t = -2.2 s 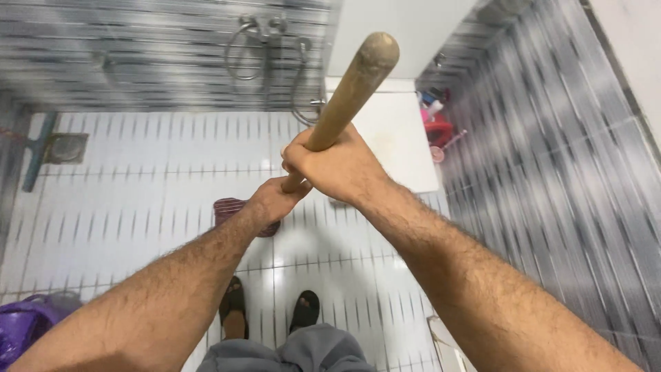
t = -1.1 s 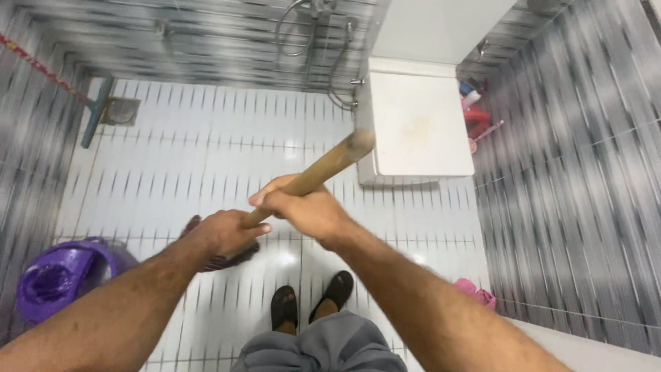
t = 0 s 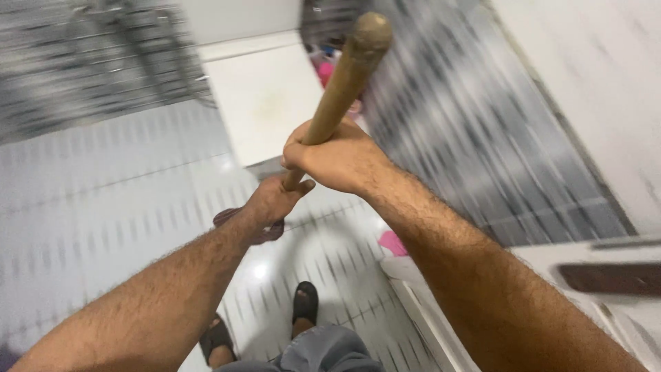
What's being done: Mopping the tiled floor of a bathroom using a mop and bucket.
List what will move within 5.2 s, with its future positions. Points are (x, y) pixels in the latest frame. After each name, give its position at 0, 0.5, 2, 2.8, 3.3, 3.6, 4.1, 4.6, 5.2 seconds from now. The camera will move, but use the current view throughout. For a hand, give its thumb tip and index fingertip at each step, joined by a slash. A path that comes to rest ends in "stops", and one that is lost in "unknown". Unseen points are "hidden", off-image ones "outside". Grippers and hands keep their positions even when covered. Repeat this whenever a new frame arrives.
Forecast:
wooden-handled mop with maroon cloth head: (293, 180) (394, 153) outside outside outside outside outside outside outside
left hand: (309, 186)/(304, 189) (392, 187)/(394, 185) outside outside outside outside outside outside outside
right hand: (289, 159)/(289, 165) (405, 157)/(407, 158) outside outside outside outside outside outside outside

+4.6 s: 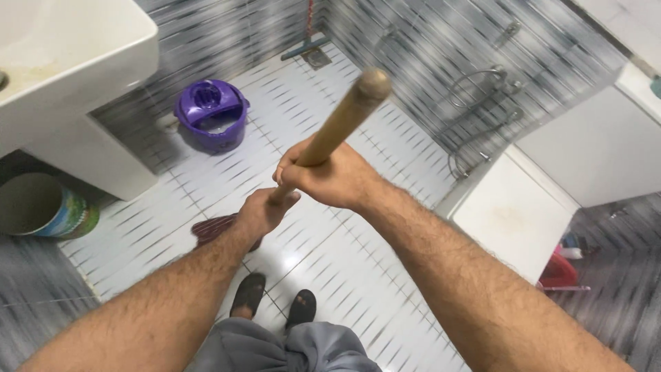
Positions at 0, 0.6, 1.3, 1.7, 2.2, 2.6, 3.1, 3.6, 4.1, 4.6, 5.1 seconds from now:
wooden-handled mop with maroon cloth head: (280, 193) (272, 254) (278, 296) (390, 240) (402, 297) outside outside (468, 264) (517, 200) (476, 169) (402, 145)
left hand: (298, 196)/(288, 207) (288, 261)/(270, 273) (292, 289)/(279, 297) (390, 237)/(375, 245) (404, 288)/(384, 305) outside outside (455, 256)/(439, 265) (523, 206)/(510, 196) (471, 185)/(457, 174) (382, 157)/(374, 154)
right hand: (285, 177)/(281, 183) (282, 241)/(275, 245) (301, 289)/(293, 295) (423, 239)/(412, 239) (440, 304)/(428, 306) outside outside (531, 263)/(518, 268) (565, 217)/(550, 215) (510, 169)/(509, 174) (442, 143)/(438, 143)

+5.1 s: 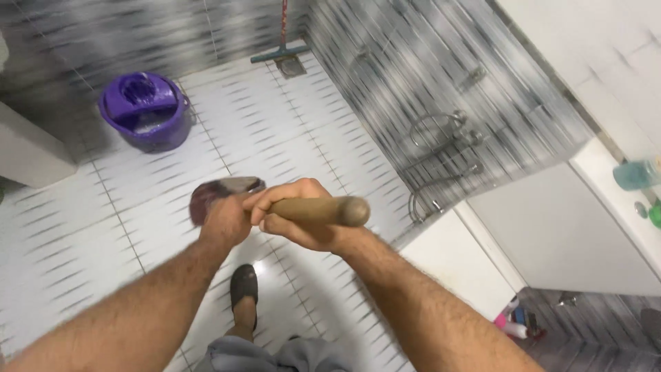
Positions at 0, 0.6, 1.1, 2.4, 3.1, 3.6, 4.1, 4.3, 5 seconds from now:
wooden-handled mop with maroon cloth head: (258, 207) (204, 288) (232, 328) (333, 117) (369, 62) (340, 33) outside outside outside
left hand: (257, 209)/(255, 202) (192, 298)/(182, 298) (234, 317)/(227, 318) (336, 128)/(337, 125) (361, 76)/(362, 76) (335, 53)/(337, 51) (323, 18)/(316, 21) (293, 11)/(285, 14) (226, 27)/(224, 26)
right hand: (263, 228)/(257, 227) (211, 315)/(213, 317) (270, 343)/(263, 351) (341, 118)/(332, 114) (375, 53)/(372, 49) (345, 24)/(341, 19) outside outside outside

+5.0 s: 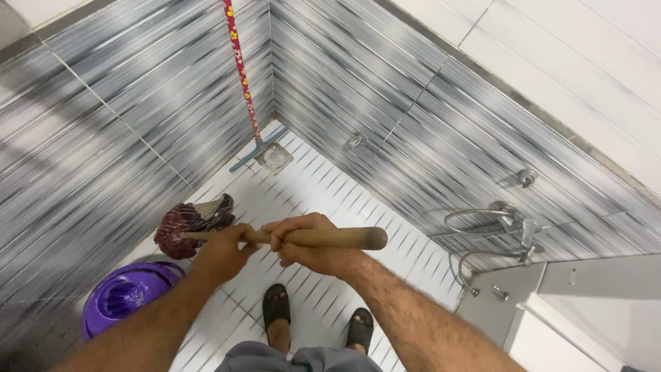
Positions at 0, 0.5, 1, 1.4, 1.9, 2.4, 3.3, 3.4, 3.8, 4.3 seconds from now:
wooden-handled mop with maroon cloth head: (256, 237) (294, 246) (302, 289) (307, 339) (352, 318) outside outside outside outside outside
left hand: (258, 247)/(253, 239) (289, 257)/(280, 254) (296, 302)/(287, 299) (304, 341)/(292, 343) (348, 314)/(335, 321) outside outside outside outside outside
right hand: (284, 252)/(278, 256) (327, 252)/(323, 255) (340, 290)/(335, 288) (349, 336)/(345, 338) (396, 329)/(385, 334) outside outside outside outside outside

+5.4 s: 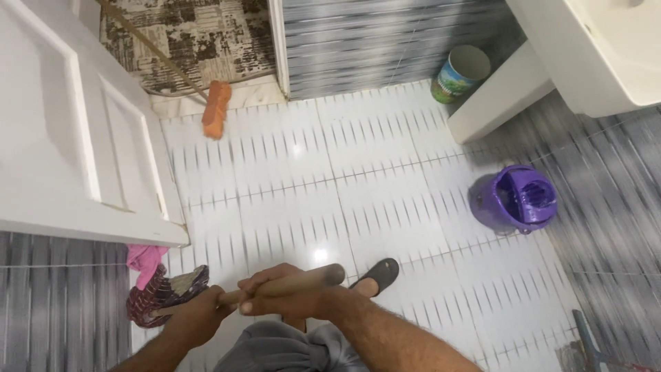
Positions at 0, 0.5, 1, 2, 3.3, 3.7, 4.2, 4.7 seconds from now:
wooden-handled mop with maroon cloth head: (229, 298) (275, 288) (432, 257) (525, 274) outside outside (620, 336) (515, 361)
left hand: (234, 306)/(221, 307) (281, 286)/(264, 292) (418, 263)/(403, 264) (491, 280)/(469, 270) (615, 266)/(600, 262) (620, 294)/(604, 292) (556, 335)/(545, 331) (451, 354)/(438, 346)
right hand: (242, 307)/(243, 310) (302, 294)/(299, 296) (486, 265)/(477, 267) (537, 270)/(530, 275) outside outside (637, 308)/(629, 309) (528, 340)/(522, 338)

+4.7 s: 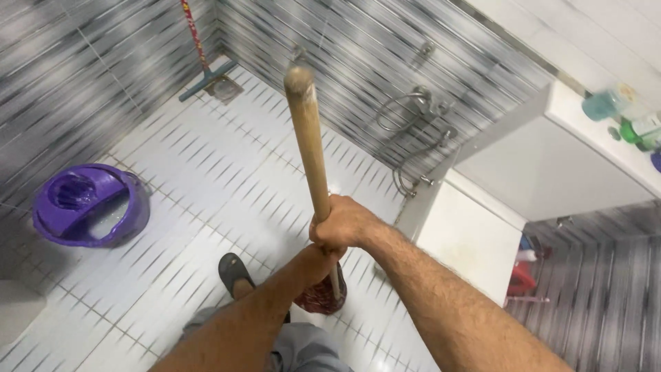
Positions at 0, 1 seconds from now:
wooden-handled mop with maroon cloth head: (321, 210) (211, 180)
left hand: (345, 248)/(342, 253) (249, 211)/(247, 212)
right hand: (319, 239)/(315, 236) (153, 143)/(161, 142)

